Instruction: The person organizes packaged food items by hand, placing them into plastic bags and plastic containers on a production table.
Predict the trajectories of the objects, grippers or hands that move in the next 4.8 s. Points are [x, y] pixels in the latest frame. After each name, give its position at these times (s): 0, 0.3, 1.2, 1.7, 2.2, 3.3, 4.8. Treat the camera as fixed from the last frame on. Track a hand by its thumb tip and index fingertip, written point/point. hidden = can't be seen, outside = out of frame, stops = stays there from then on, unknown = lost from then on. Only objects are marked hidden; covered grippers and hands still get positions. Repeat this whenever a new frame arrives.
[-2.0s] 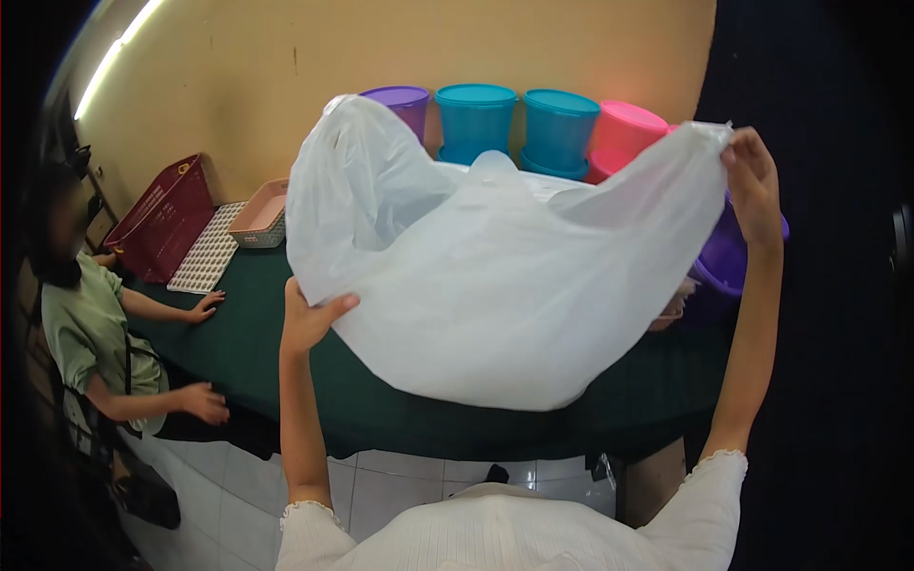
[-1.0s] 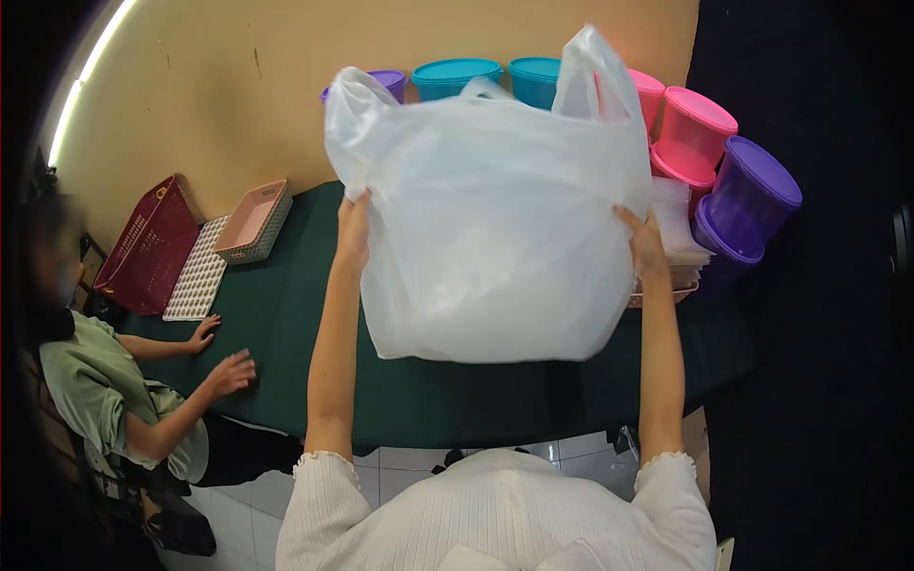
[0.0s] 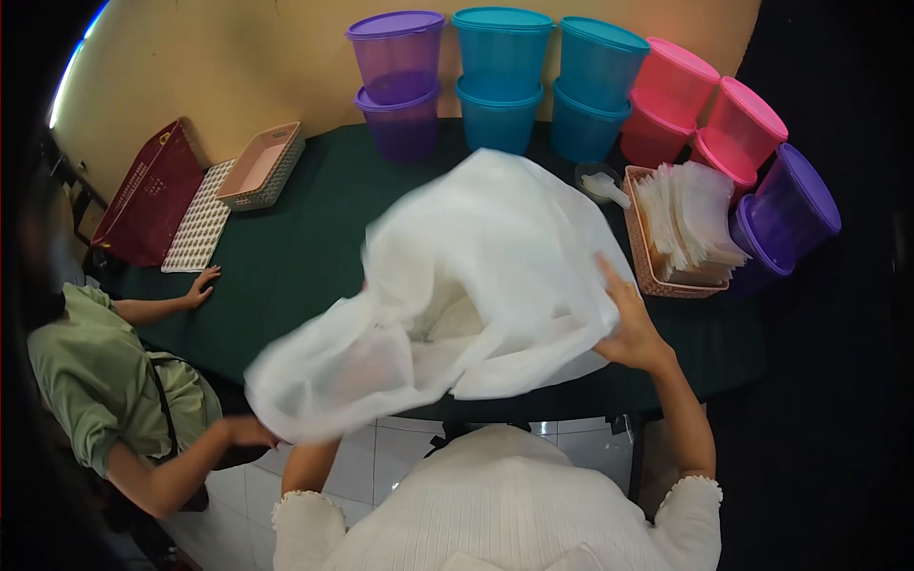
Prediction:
large white plastic bag: [478, 285] [494, 328] [496, 339] [494, 257] [489, 276] [477, 290] [490, 291]
left hand: [401, 330]/[395, 310] [401, 355]/[397, 326] [373, 301]/[379, 311] [366, 219]/[356, 197] [373, 357]/[382, 330] [444, 232]/[433, 207] [340, 332]/[358, 300]
right hand: [586, 346]/[603, 261] [615, 356]/[614, 334] [602, 267]/[594, 283] [632, 208]/[640, 188] [618, 330]/[607, 307] [478, 232]/[486, 210] [628, 297]/[605, 277]

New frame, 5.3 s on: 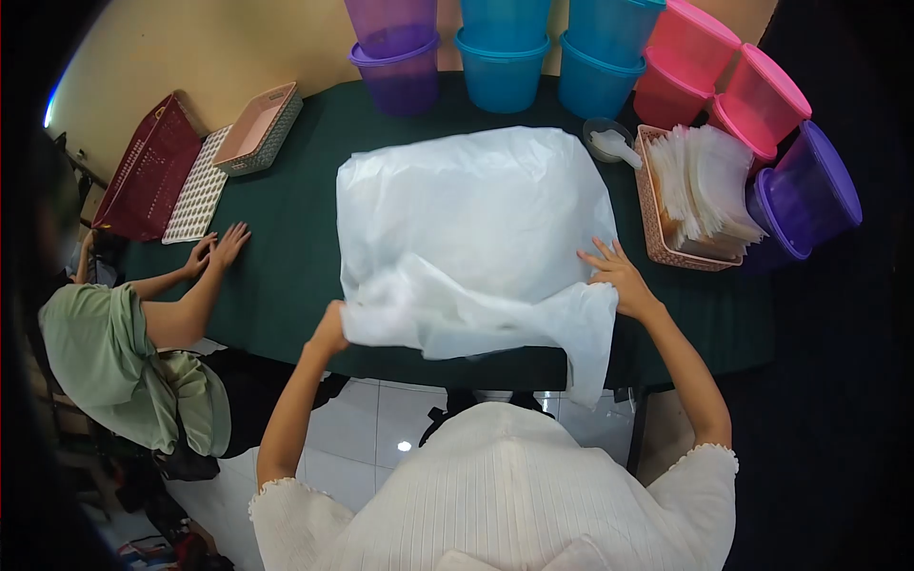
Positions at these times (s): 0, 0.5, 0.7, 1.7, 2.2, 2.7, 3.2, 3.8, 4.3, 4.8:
large white plastic bag: [478, 236] [463, 276] [476, 278] [466, 205] [460, 201] [467, 239] [465, 250] [466, 259] stops
left hand: [359, 329]/[370, 315] [310, 280]/[319, 275] [302, 295]/[304, 279] [339, 176]/[329, 196] [383, 146]/[375, 131] unknown
right hand: [592, 297]/[587, 286] [601, 235]/[588, 252] [612, 273]/[603, 250] [569, 163]/[571, 184] [536, 124]/[556, 98] [495, 170]/[513, 159] [496, 186]/[513, 169] [497, 203]/[513, 183] [498, 219]/[513, 196] [460, 191]/[461, 170]

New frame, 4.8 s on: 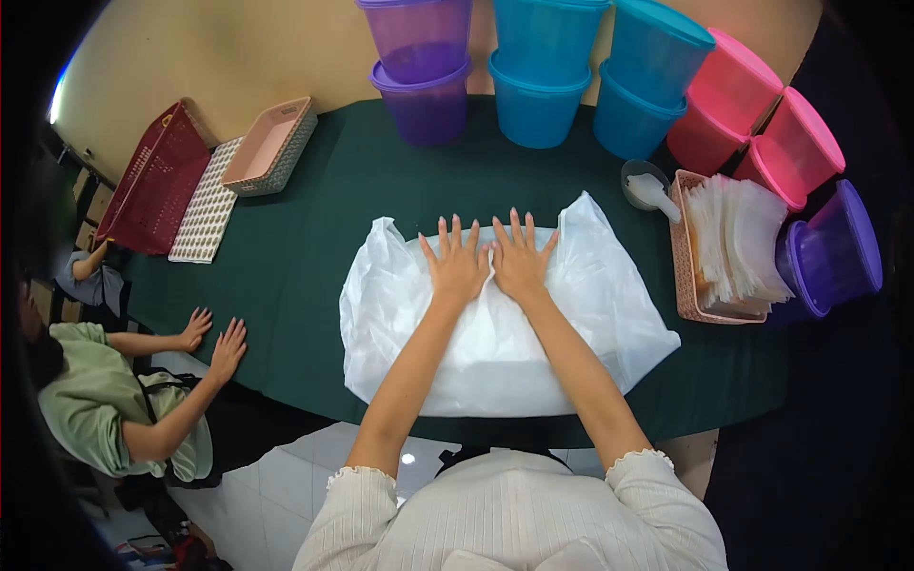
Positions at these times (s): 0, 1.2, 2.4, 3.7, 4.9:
large white plastic bag: [496, 317] [505, 318] [504, 317] [517, 324] [475, 342]
left hand: [485, 249]/[474, 223] [446, 232]/[434, 209] [441, 247]/[432, 233] [519, 357]/[493, 323] [476, 356]/[473, 325]
right hand: [495, 246]/[496, 221] [557, 228]/[558, 206] [551, 246]/[554, 229] [632, 281]/[614, 277] [602, 408]/[568, 360]

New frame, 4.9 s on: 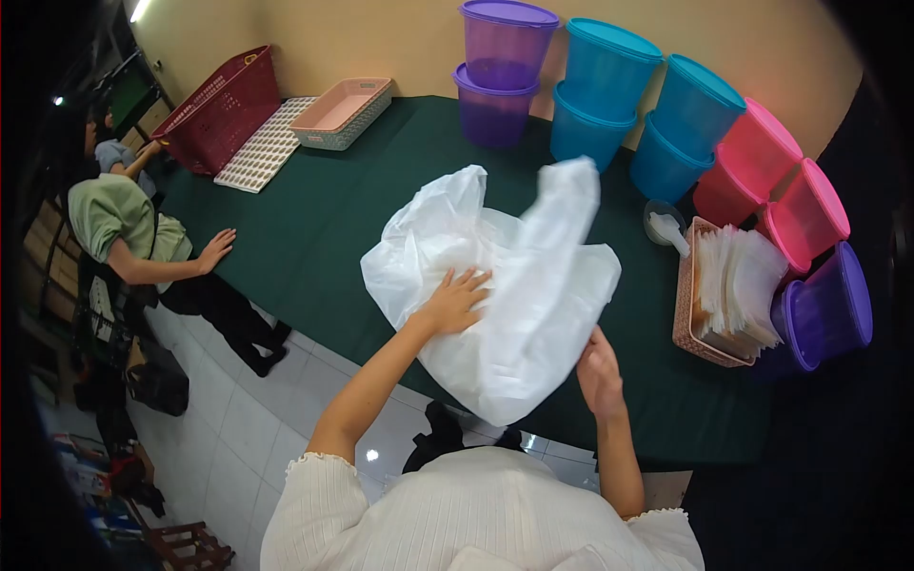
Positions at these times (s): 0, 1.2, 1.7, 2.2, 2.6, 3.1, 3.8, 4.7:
large white plastic bag: [493, 293] [430, 232] [416, 225] [412, 258] [424, 277] [436, 267] [441, 279] [443, 290]
left hand: [487, 317]/[491, 292] [430, 243]/[442, 238] [349, 151]/[383, 148] [418, 233]/[434, 230] [440, 245]/[457, 223] [368, 205]/[378, 198] [422, 238]/[428, 231] [420, 241]/[425, 234]
right hand: [595, 356]/[571, 319] [426, 206]/[438, 217] [399, 257]/[426, 267] [395, 259]/[421, 225] [398, 278]/[423, 272] [429, 222]/[453, 229] [463, 226]/[466, 229] [516, 212]/[492, 206]

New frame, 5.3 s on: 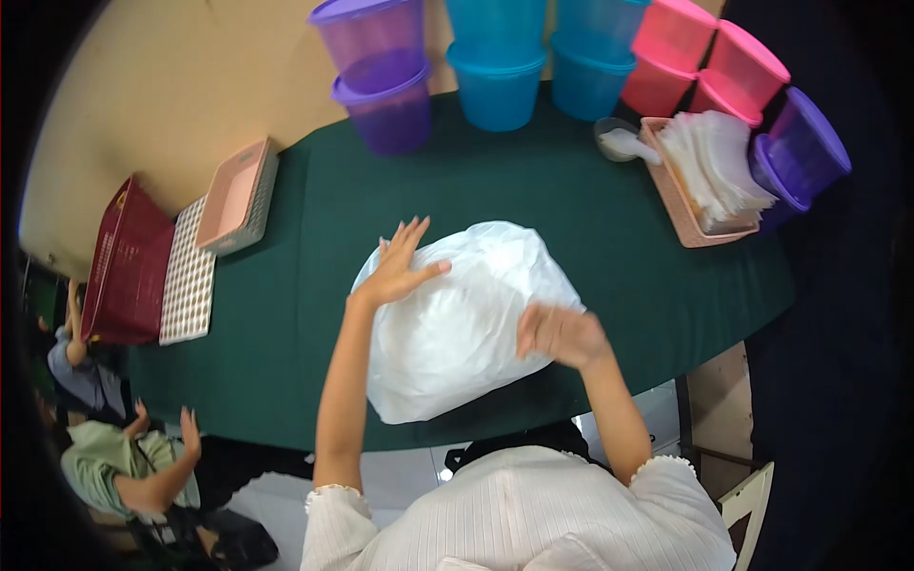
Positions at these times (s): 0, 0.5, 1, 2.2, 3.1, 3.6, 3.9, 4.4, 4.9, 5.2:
large white plastic bag: [468, 318] [477, 324] [628, 279] [534, 162] [545, 141] [560, 141] [560, 141] [560, 141] [552, 141] [550, 142]
left hand: [442, 255]/[423, 212] [449, 295]/[440, 282] [559, 297]/[531, 269] [532, 170]/[523, 174] [544, 140]/[530, 152] [597, 226]/[530, 245] [537, 367]/[485, 376] [606, 76]/[579, 48] [572, 140]/[557, 115] [570, 144]/[557, 118]
right hand: [562, 310]/[524, 325] [497, 380]/[488, 364] [679, 315]/[655, 295] [691, 284]/[687, 285] [690, 287]/[689, 286] [744, 282]/[744, 276] [732, 294]/[745, 279] [653, 364]/[650, 347] [654, 339]/[653, 337] [652, 338]/[652, 334]

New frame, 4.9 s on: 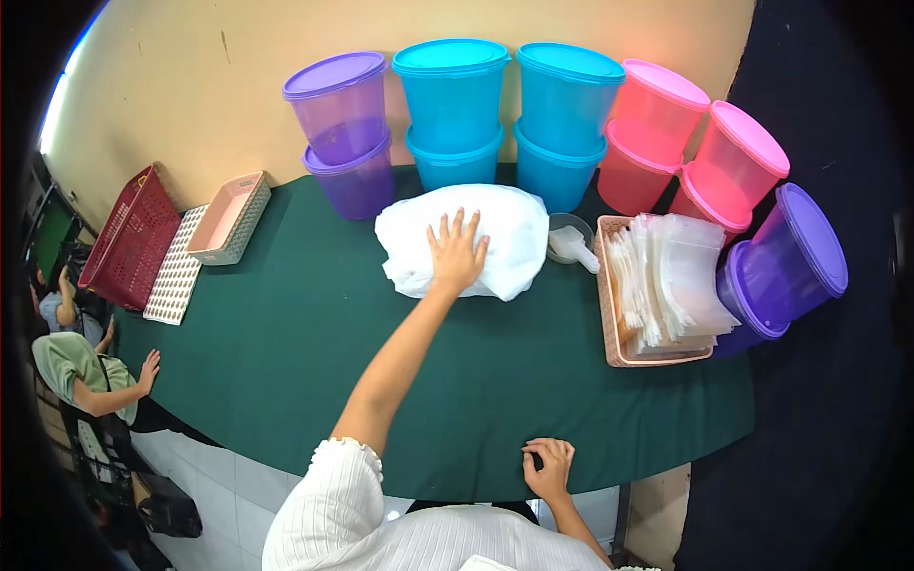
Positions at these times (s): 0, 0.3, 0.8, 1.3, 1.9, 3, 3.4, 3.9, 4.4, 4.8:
large white plastic bag: [463, 240] [461, 240] [459, 241] [458, 241] [455, 286] [700, 243] [713, 242] [679, 345] [720, 436] [735, 428]
right hand: [530, 456]/[527, 453] [529, 454]/[528, 450] [528, 454]/[528, 451] [530, 453]/[529, 451] [531, 452]/[531, 451] [612, 485]/[609, 479] [607, 482]/[604, 477] [679, 510]/[674, 469] [728, 497]/[732, 482] [744, 487]/[760, 468]

